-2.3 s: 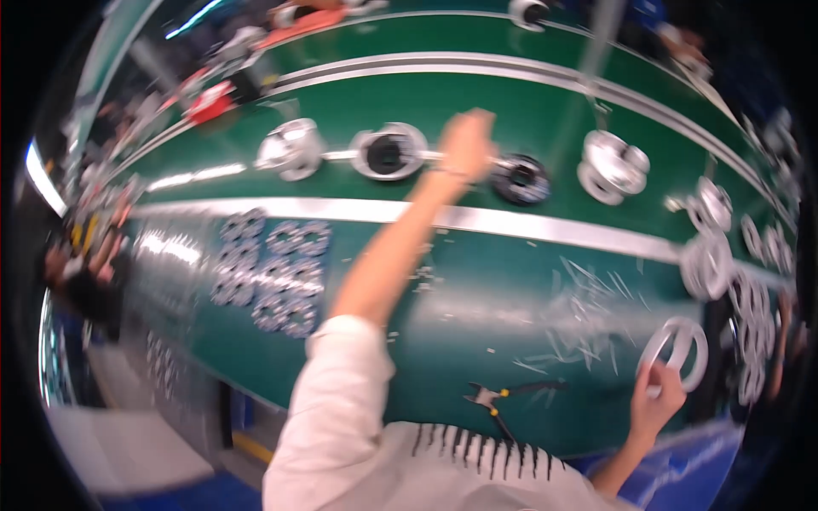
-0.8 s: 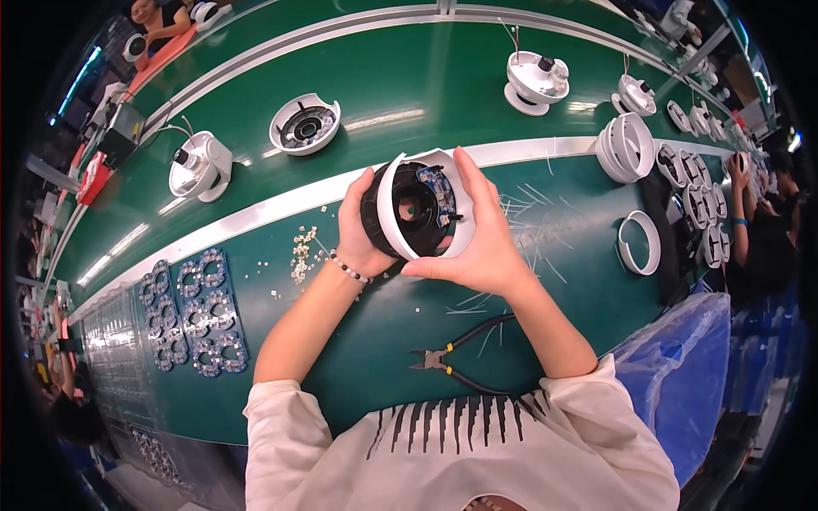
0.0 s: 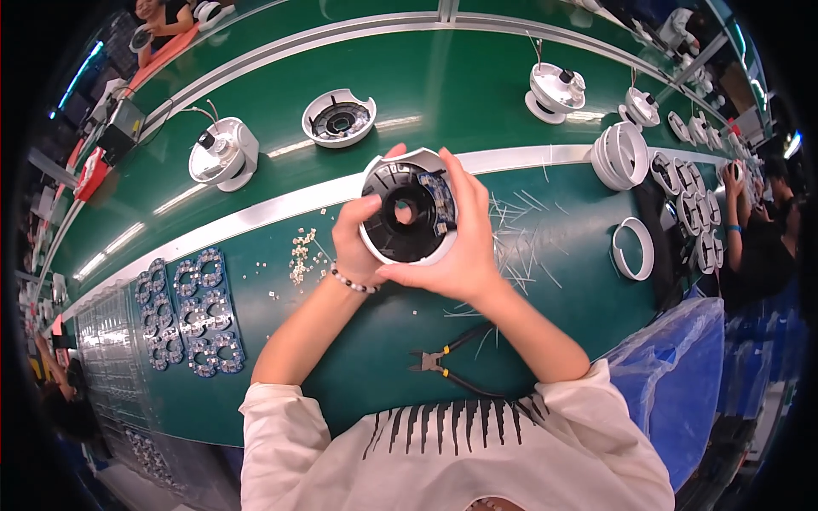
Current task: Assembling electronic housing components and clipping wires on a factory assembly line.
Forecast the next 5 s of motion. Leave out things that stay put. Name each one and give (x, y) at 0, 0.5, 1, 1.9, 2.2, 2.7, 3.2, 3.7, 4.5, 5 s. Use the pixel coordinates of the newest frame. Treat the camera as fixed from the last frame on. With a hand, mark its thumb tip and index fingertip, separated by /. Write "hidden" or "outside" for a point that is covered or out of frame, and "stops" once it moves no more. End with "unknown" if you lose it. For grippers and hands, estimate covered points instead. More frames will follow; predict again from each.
black round camera insert with circuit board: (406, 210) (229, 189) (170, 195) (226, 170) stops
white plastic housing ring: (409, 211) (229, 189) (171, 195) (225, 169) stops
black and yellow cutting pliers: (442, 362) (442, 362) (456, 364) (318, 77) (330, 73) outside (472, 354) (417, 383) stops
left hand: (376, 196)/(407, 147) (183, 193)/(198, 173) (158, 204)/(157, 203) (262, 103)/(260, 102) (283, 89)/(281, 90) (304, 51)/(303, 48) (282, 239)/(272, 236) (225, 256)/(217, 258) (223, 248)/(218, 254) (227, 251)/(225, 253)
right hand: (387, 272)/(456, 151) (465, 363)/(466, 264) (509, 368)/(489, 324) (352, 73)/(334, 47) (364, 67)/(346, 42) (450, 27)/(463, 10) (486, 366)/(487, 326) (426, 432)/(418, 395) outside (334, 373)/(326, 370)

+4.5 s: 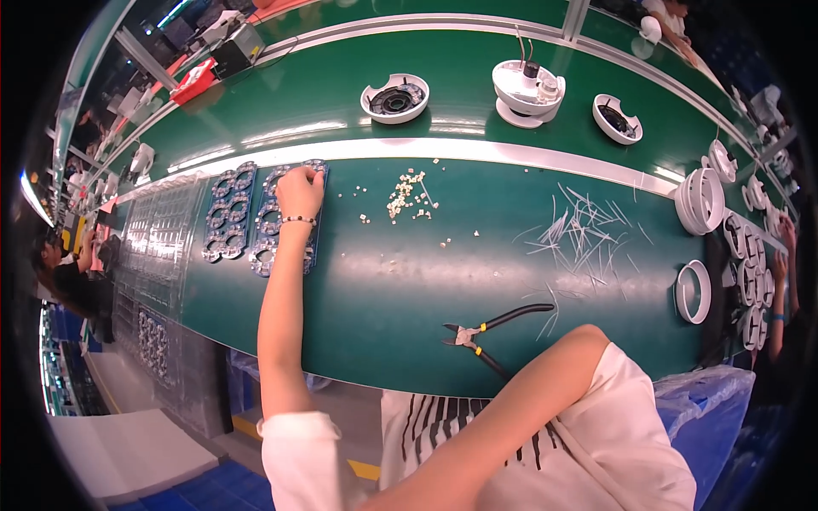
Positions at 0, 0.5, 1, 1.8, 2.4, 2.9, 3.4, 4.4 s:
left hand: (321, 172)/(314, 177) (325, 175)/(322, 177) (338, 173)/(336, 169) (306, 175)/(298, 180) (323, 177)/(316, 165) (295, 181)/(287, 182) (309, 175)/(297, 177) (303, 179)/(294, 182)
right hand: outside (396, 312)/(389, 306) (402, 318)/(394, 315) (400, 321)/(394, 318) (398, 320)/(390, 318) (373, 323)/(372, 322) (373, 325)/(374, 324) (406, 319)/(398, 317)

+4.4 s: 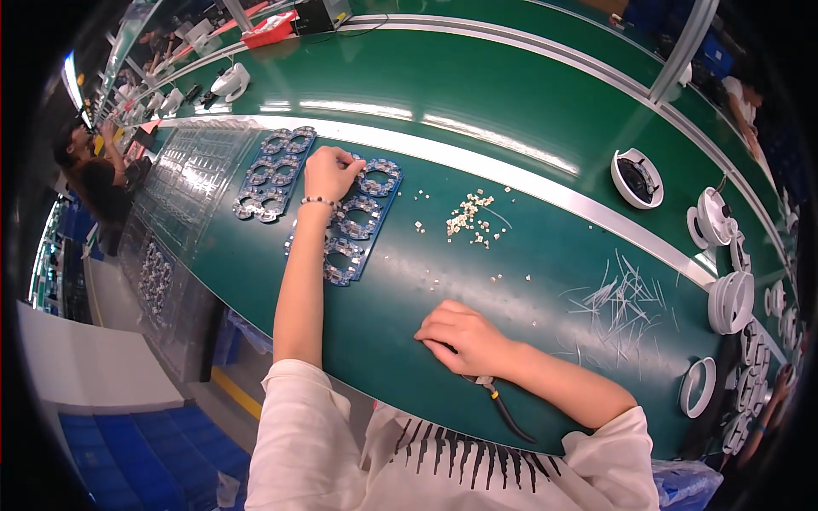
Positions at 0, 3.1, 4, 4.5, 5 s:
left hand: (359, 162)/(349, 163) (353, 169)/(345, 167) (359, 163)/(350, 167) (367, 153)/(362, 156) (327, 156)/(317, 149)

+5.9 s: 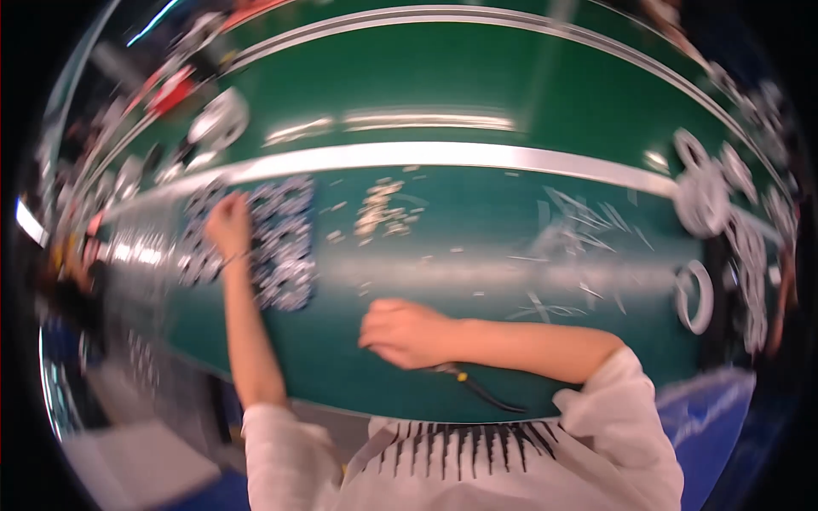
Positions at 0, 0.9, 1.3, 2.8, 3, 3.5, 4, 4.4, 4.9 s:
left hand: (243, 195)/(235, 196) (253, 198)/(248, 205) (249, 197)/(244, 205) (273, 188)/(270, 191) (271, 196)/(270, 193) (286, 178)/(284, 179) (244, 247)/(241, 240) (253, 243)/(245, 248) (249, 241)/(246, 248)

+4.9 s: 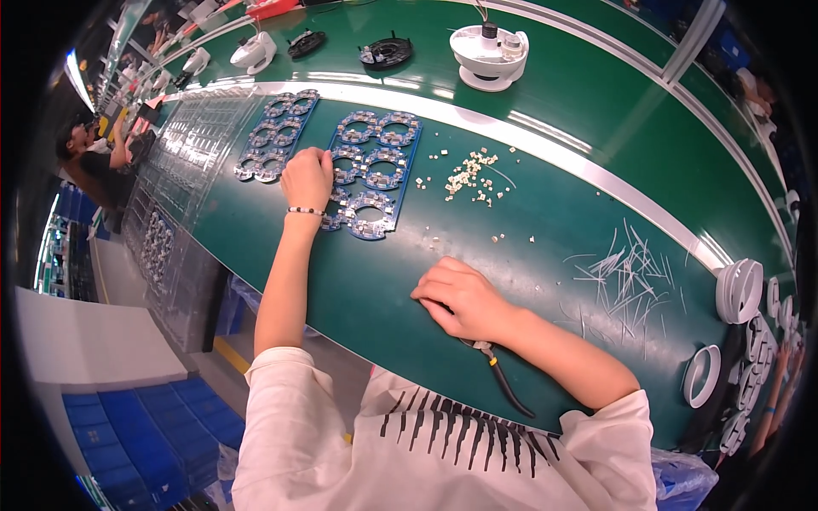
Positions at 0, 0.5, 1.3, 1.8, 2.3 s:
black and yellow cutting pliers: (489, 354) (489, 354) (489, 354) (494, 348) (655, 123)
left hand: (328, 153)/(321, 159) (354, 144)/(351, 133) (355, 125)/(352, 122) (474, 140)/(484, 124) (543, 65)/(536, 56)
right hand: (428, 302)/(421, 297) (427, 300)/(420, 295) (424, 301)/(420, 298) (505, 414)/(518, 339) (686, 140)/(683, 108)

